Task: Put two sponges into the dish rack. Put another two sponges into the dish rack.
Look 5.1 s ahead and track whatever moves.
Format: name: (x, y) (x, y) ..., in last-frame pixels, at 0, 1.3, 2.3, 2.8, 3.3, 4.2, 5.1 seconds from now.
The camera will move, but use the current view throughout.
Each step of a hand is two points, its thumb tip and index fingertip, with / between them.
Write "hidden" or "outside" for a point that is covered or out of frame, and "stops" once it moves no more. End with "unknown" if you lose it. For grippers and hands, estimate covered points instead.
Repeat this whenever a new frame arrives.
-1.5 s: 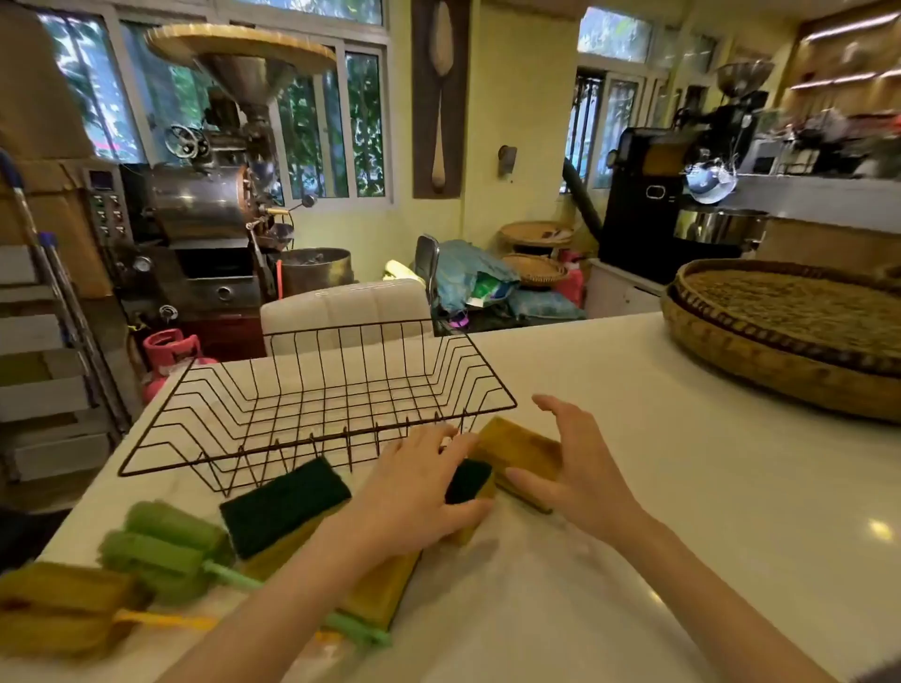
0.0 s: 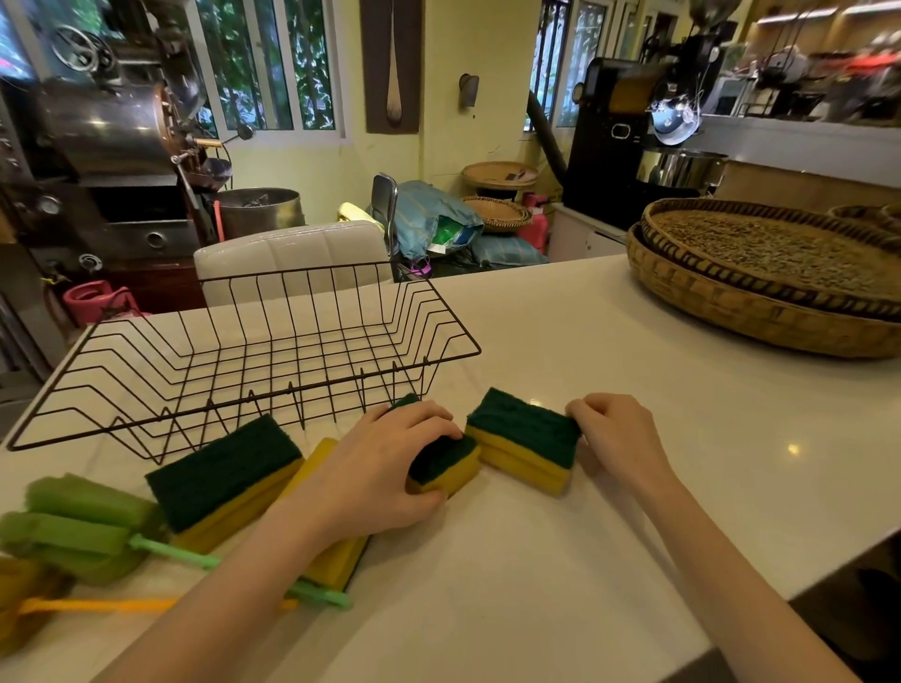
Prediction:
green and yellow sponge: (434, 451) (313, 290) (196, 355) (195, 359) (191, 358) stops
green and yellow sponge: (522, 438) (405, 282) (265, 335) (253, 344) stops
green and yellow sponge: (227, 483) (227, 483) (227, 483) (227, 483) (227, 483) (227, 483) (243, 467)
left hand: (465, 491)/(479, 424) (324, 324)/(322, 241) (187, 373)/(215, 318) (187, 379)/(213, 330) (184, 377)/(212, 329) (241, 363)/(261, 310) (258, 509)/(262, 441)
right hand: (572, 410)/(577, 439) (397, 280)/(408, 243) (220, 334)/(262, 308) (209, 334)/(249, 315) (209, 333)/(247, 317) (228, 327)/(230, 275) (296, 599)/(297, 458)

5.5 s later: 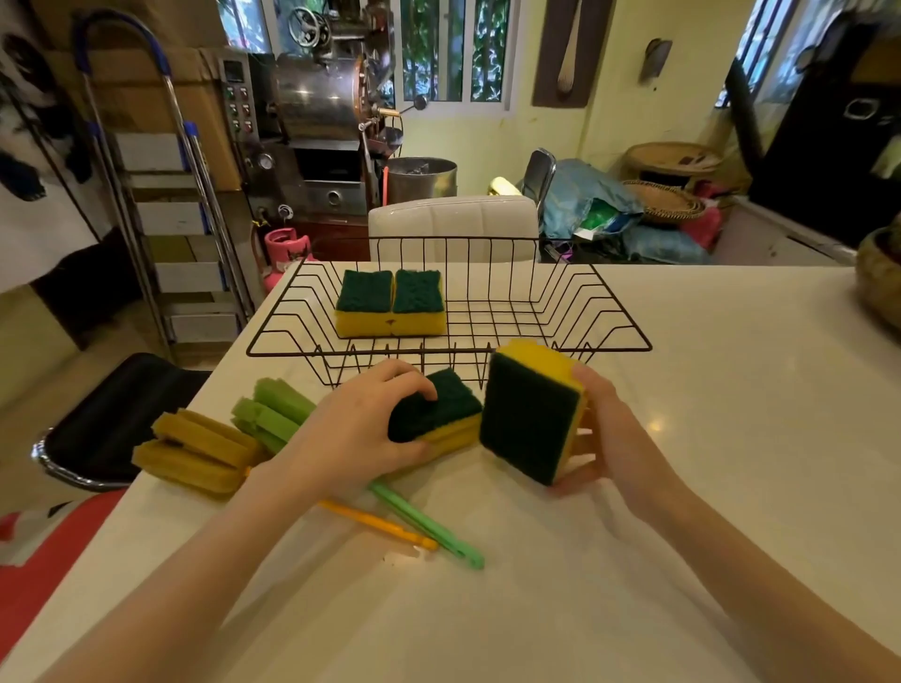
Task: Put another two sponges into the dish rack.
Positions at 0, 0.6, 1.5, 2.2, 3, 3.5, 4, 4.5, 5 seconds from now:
green and yellow sponge: (429, 414) (447, 421) (459, 451) (484, 267) (471, 301) (471, 306) (472, 303) (474, 298) (466, 296)
green and yellow sponge: (532, 410) (542, 452) (558, 456) (585, 263) (521, 276) (522, 299) (523, 300) (523, 296) (519, 289)
left hand: (438, 444)/(445, 391) (468, 451)/(461, 400) (467, 500)/(500, 430) (508, 288)/(525, 235) (491, 316)/(489, 277) (491, 320)/(491, 283) (491, 318)/(493, 285) (489, 319)/(492, 279) (424, 310)/(416, 210)
right hand: (566, 364)/(535, 382) (591, 396)/(584, 406) (549, 495)/(525, 423) (587, 291)/(558, 239) (518, 299)/(506, 248) (516, 323)/(498, 277) (517, 320)/(497, 278) (519, 321)/(495, 288) (414, 306)/(410, 222)

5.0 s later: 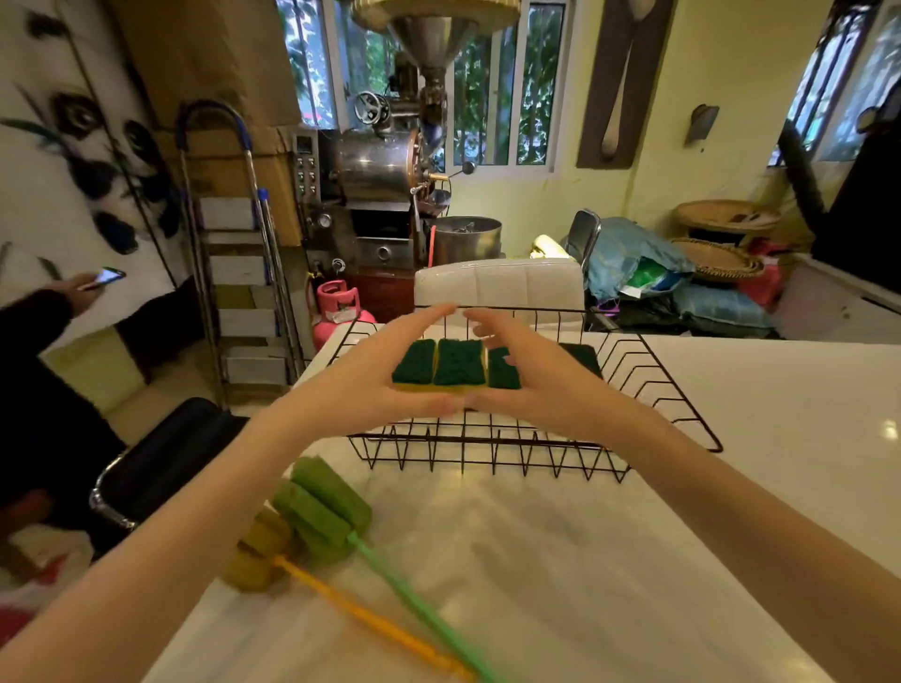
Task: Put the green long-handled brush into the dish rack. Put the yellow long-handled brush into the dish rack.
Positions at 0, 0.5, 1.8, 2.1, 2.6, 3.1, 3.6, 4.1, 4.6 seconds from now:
green long-handled sponge brush: (369, 556) (369, 556) (476, 396) (480, 368) (456, 406) (458, 415) stops
left hand: (469, 401)/(465, 295) (347, 577)/(358, 475) (429, 420)/(440, 355) (443, 382)/(453, 332) (419, 410)/(426, 379) (420, 412)/(426, 395) (417, 354)/(434, 329) (330, 512)/(310, 384) (279, 586)/(288, 484)
right hand: (458, 392)/(458, 305) (384, 604)/(367, 481) (554, 417)/(533, 402) (542, 381)/(529, 372) (520, 410)/(500, 415) (512, 421)/(499, 426) (483, 394)/(464, 346) (344, 607)/(336, 456) (357, 631)/(340, 573)

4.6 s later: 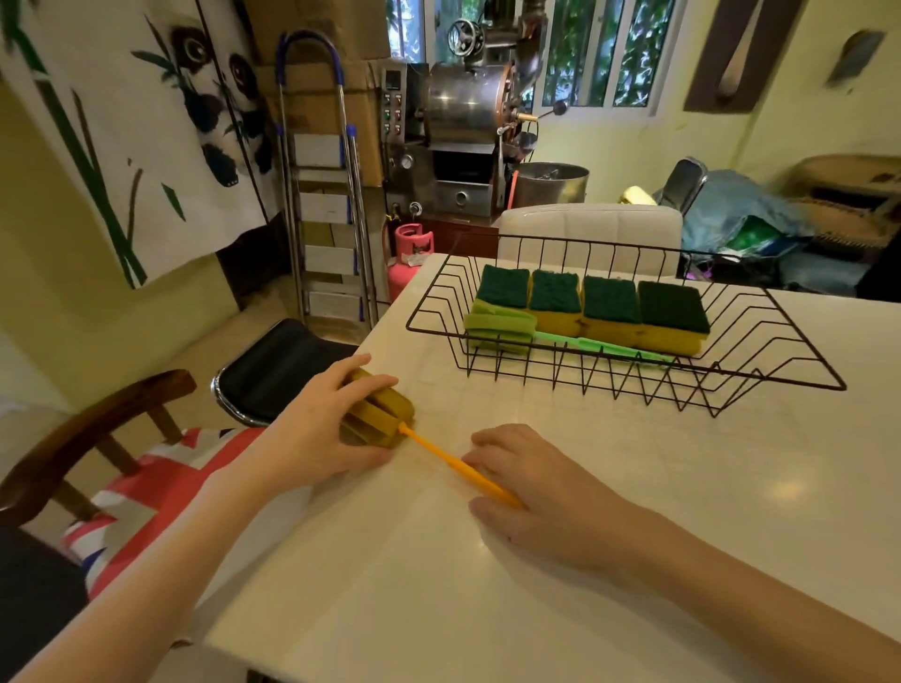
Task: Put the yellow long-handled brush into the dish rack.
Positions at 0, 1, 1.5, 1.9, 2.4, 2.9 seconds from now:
yellow long-handled sponge brush: (425, 444) (579, 261) (605, 230) (754, 145) (701, 250) (641, 316)
left hand: (397, 452)/(404, 373) (545, 267)/(535, 199) (586, 224)/(587, 131) (631, 214)/(611, 180) (597, 285)/(616, 290) (560, 322)/(583, 315)
right hand: (467, 492)/(449, 449) (631, 283)/(615, 277) (641, 273)/(620, 270) (681, 212)/(675, 195) (640, 291)/(627, 282) (686, 333)/(683, 285)

